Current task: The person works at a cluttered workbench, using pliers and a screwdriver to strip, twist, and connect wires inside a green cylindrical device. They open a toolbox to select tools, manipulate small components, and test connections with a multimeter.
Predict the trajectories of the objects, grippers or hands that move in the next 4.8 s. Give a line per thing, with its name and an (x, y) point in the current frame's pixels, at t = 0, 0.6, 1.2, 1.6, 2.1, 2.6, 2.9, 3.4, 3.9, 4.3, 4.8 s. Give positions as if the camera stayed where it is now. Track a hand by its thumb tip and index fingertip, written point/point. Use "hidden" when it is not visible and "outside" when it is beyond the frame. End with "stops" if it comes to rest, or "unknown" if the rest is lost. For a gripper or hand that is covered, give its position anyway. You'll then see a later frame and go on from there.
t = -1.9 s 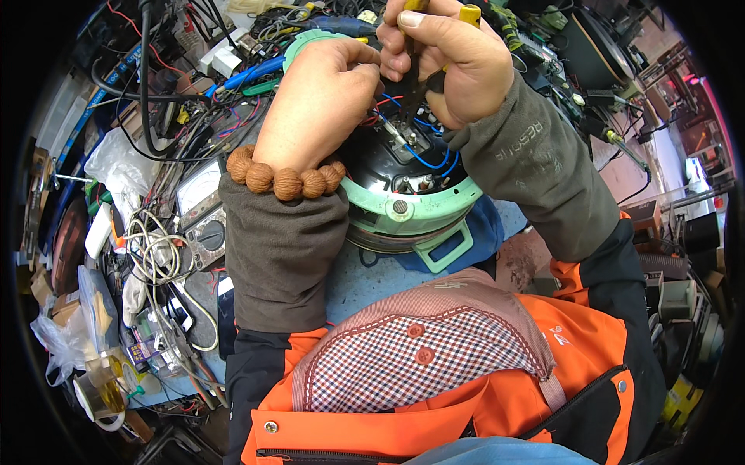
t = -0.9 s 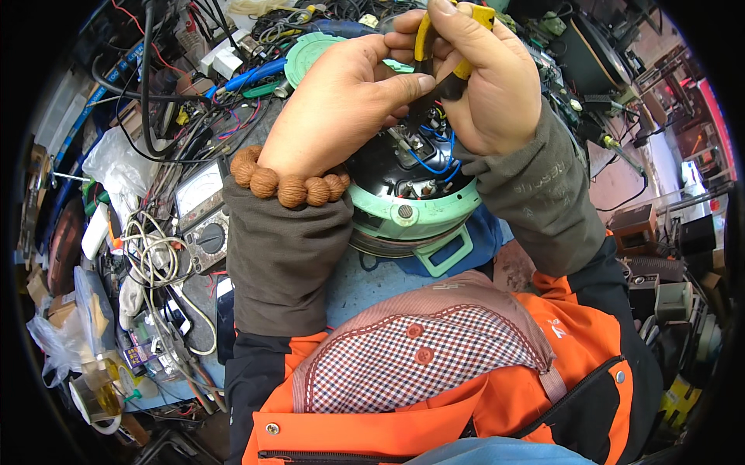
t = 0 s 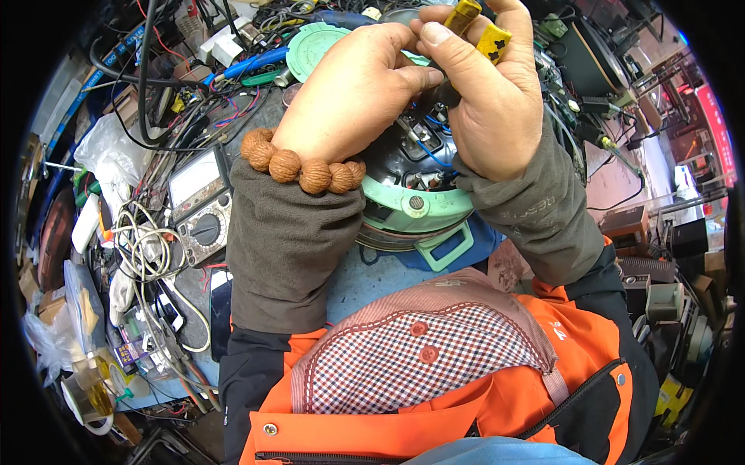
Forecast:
yellow-handled pliers: (468, 58) (459, 25) (405, 12) (404, 14) (503, 21) (560, 204) (530, 198) (519, 191) stops
left hand: (437, 76)/(438, 62) (417, 70)/(420, 56) (378, 71)/(381, 64) (388, 67)/(386, 64) (367, 61)/(363, 47) (371, 69)/(366, 55) (371, 69)/(365, 57) (365, 68)/(361, 57) stops
right hand: (436, 34)/outside (411, 21)/outside (380, 12)/(404, 5) (378, 19)/(394, 9) (497, 10)/(517, 0) (545, 188)/(554, 184) (513, 199)/(528, 193) (500, 193)/(524, 187) stops

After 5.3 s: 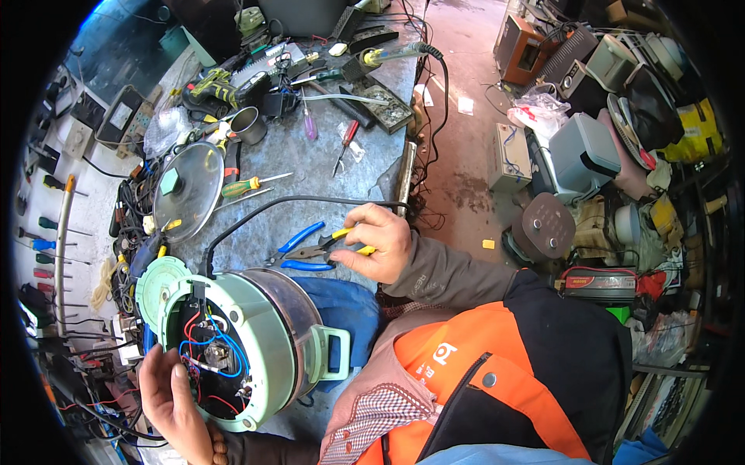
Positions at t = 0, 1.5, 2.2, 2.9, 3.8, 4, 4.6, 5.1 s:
left hand: (171, 368)/(155, 346) (196, 392)/(196, 391) (339, 451)/(330, 451) (416, 341)/(414, 337) (398, 382)/(396, 363) (425, 357)/(425, 336) (388, 273)/(396, 273) (414, 312)/(413, 299)
right hand: (339, 260)/(350, 243) (340, 234)/(342, 231) (355, 335)/(355, 334) (384, 310)/(381, 301) (477, 268)/(467, 251) (476, 262)/(473, 244) (495, 207)/(484, 209) (500, 204)/(481, 202)

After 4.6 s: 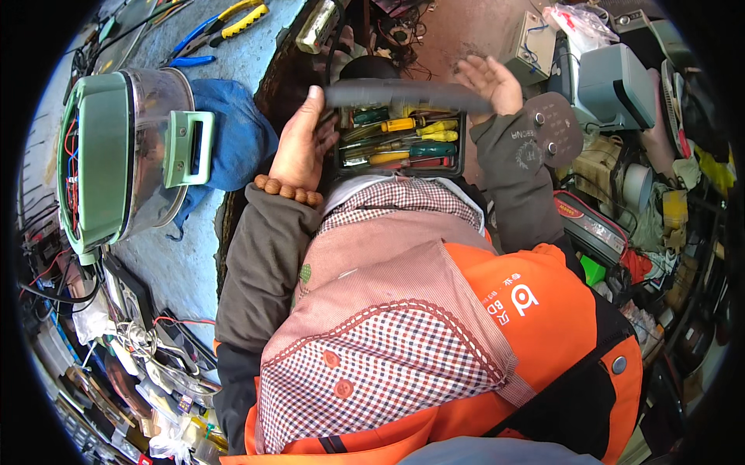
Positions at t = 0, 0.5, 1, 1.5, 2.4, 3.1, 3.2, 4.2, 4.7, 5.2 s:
black plastic toolbox: (400, 130) (400, 120) (399, 120) (397, 118) (397, 119) (391, 121) (393, 117) (394, 135) (352, 137) (346, 136)
amber-handled screwdriver: hidden hidden hidden hidden hidden hidden hidden (173, 242) (206, 232) (223, 242)
left hand: (309, 87)/(333, 97) (350, 152)/(353, 135) (353, 157)/(345, 140) (354, 145)/(352, 135) (349, 169)/(352, 147) (346, 171)/(348, 161) (346, 170)/(346, 161) (127, 286)/(123, 268) (163, 284)/(153, 266) (201, 285)/(191, 273)
right hand: (488, 58)/(472, 57) (494, 53)/(469, 44) (488, 53)/(465, 46) (484, 51)/(461, 44) (482, 54)/(460, 45) (471, 61)/(454, 58) (468, 65)/(450, 64) (430, 125)/(420, 104) (380, 119)/(374, 91) (360, 125)/(344, 93)

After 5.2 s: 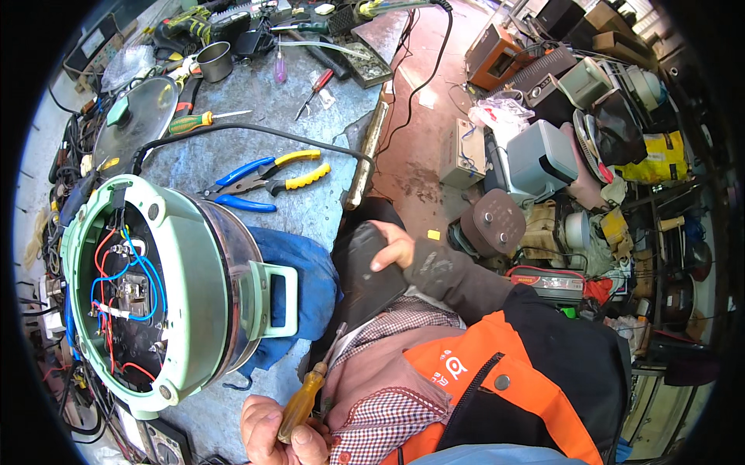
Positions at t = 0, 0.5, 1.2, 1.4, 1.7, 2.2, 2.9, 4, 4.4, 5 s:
amber-handled screwdriver: (313, 384) (310, 372) (345, 388) (418, 373) hidden (28, 269) (43, 291) hidden hidden hidden
left hand: (299, 426)/(281, 417) (275, 415)/(256, 397) (328, 421)/(301, 416) (421, 396)/(394, 357) unknown
right hand: (376, 266)/(353, 238) (326, 336)/(313, 332) (383, 356)/(347, 325) (412, 408)/(367, 407) unknown

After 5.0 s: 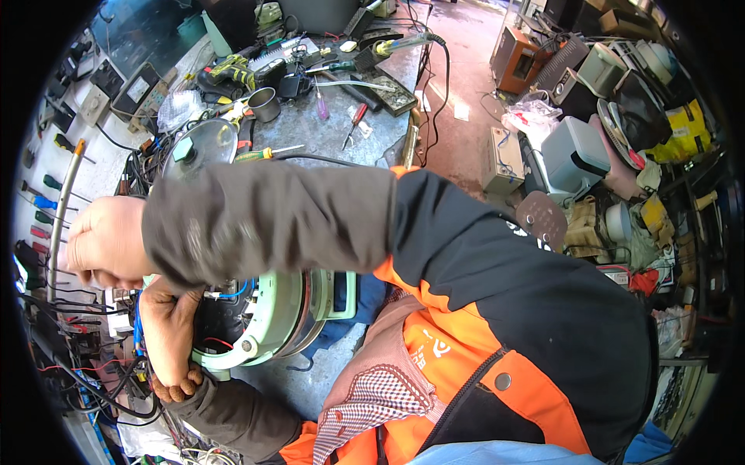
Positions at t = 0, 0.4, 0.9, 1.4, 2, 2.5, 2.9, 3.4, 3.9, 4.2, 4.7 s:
amber-handled screwdriver: hidden (154, 276) (153, 272) (151, 269) (147, 265) (125, 263) (108, 261) (89, 258) (91, 248) hidden hidden
left hand: (197, 285)/(196, 277) (199, 284)/(195, 273) (202, 280)/(200, 276) (207, 260)/(207, 251) (206, 263)/(203, 260) (204, 262)/(199, 255) (201, 266)/(196, 262) (199, 279)/(195, 270) (189, 273)/(186, 263) (202, 265)/(203, 260) (202, 267)/(200, 267)
right hand: (70, 261)/(91, 266) (61, 296)/(99, 293) (73, 287)/(93, 280) (129, 272)/(101, 251) (81, 262)/(89, 254) (80, 257)/(81, 243) (68, 258)/(79, 252) (73, 288)/(87, 258) (74, 264)/(87, 248) (66, 256)/(93, 267) (63, 270)/(97, 283)

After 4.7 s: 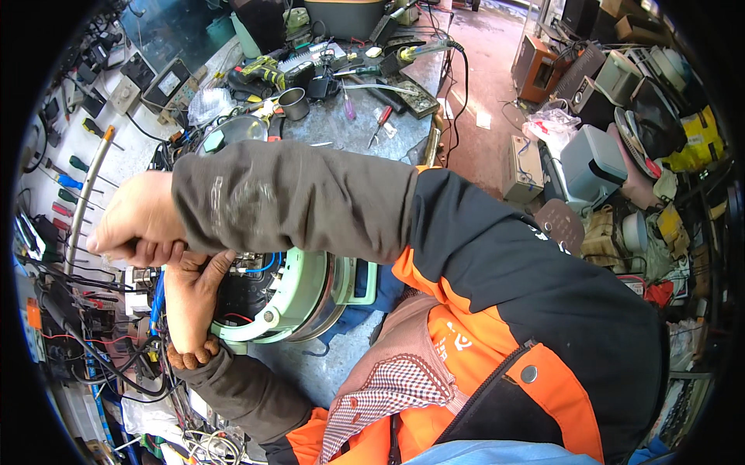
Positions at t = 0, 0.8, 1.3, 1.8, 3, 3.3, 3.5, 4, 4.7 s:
left hand: (223, 258)/(221, 259) (212, 265)/(211, 256) (214, 273)/(213, 258) (217, 274)/(215, 265) (213, 270)/(204, 265) (207, 277)/(199, 267) (216, 274)/(210, 260) (214, 281)/(205, 266) (213, 268)/(206, 257)
right hand: (88, 248)/(122, 263) (94, 249)/(109, 243) (91, 245)/(107, 253) (101, 254)/(117, 267) (95, 255)/(114, 265) (98, 269)/(109, 262) (93, 264)/(125, 286) (92, 275)/(115, 281) (100, 237)/(111, 233)

